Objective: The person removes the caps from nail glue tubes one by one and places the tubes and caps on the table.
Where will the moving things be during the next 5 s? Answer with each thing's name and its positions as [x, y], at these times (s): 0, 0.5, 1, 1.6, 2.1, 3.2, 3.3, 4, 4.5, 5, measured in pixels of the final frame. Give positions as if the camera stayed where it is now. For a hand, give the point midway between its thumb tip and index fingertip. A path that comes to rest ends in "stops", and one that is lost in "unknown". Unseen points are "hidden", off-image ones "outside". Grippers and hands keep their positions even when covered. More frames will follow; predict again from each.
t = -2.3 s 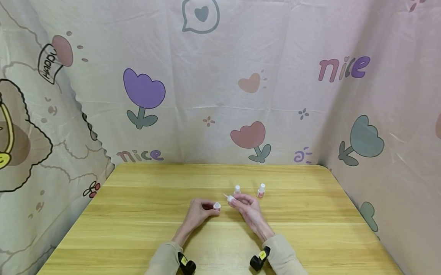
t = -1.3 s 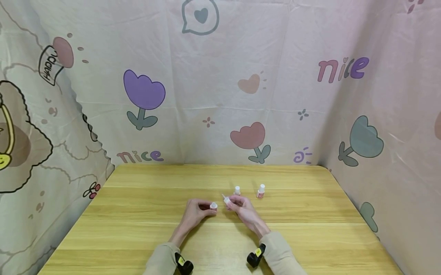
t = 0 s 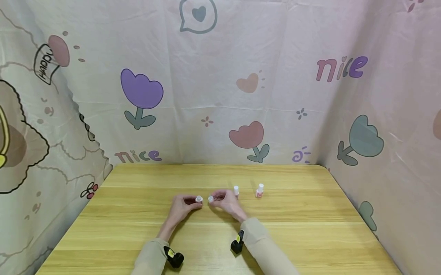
left hand: [197, 204] [194, 202] [193, 201] [193, 201] [190, 198] [189, 193] [190, 193] [207, 197] [219, 199] [227, 196]
right hand: [205, 203] [202, 201] [201, 201] [201, 201] [203, 200] [217, 204] [219, 204] [238, 203] [243, 203] [246, 203]

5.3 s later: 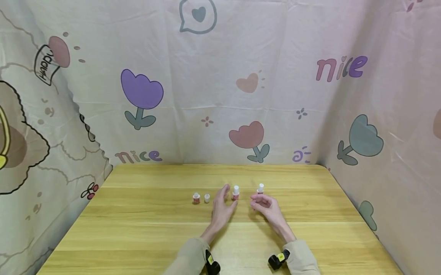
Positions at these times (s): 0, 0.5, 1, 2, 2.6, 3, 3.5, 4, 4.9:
small pink nail glue bottle: [236, 196] [236, 195] [236, 195] [234, 203] [229, 207] [227, 210] stops
white cap with brush: [236, 189] [236, 188] [237, 189] [234, 197] [229, 202] stops
left hand: [229, 195] [232, 193] [234, 196] [232, 206] [227, 213] [226, 214] stops
right hand: [248, 203] [248, 203] [248, 203] [246, 204] [243, 206] [239, 207] [232, 208] [225, 210] [221, 209]

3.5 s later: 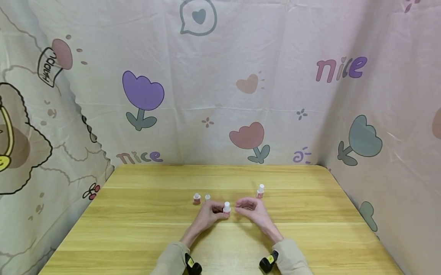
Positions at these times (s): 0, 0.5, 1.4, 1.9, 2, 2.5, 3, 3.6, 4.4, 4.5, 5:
right hand: [232, 209] [225, 210] stops

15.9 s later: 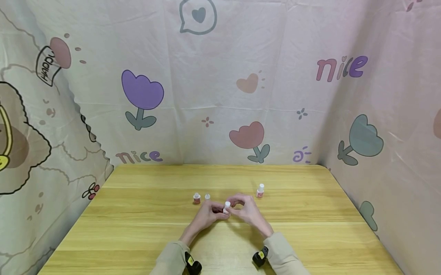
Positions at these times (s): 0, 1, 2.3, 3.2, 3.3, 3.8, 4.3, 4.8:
white cap with brush: [227, 204] [229, 203] [231, 201] [236, 198] [236, 197] stops
right hand: [223, 208] [223, 207] [226, 203] [232, 200] [232, 199] [236, 196] stops

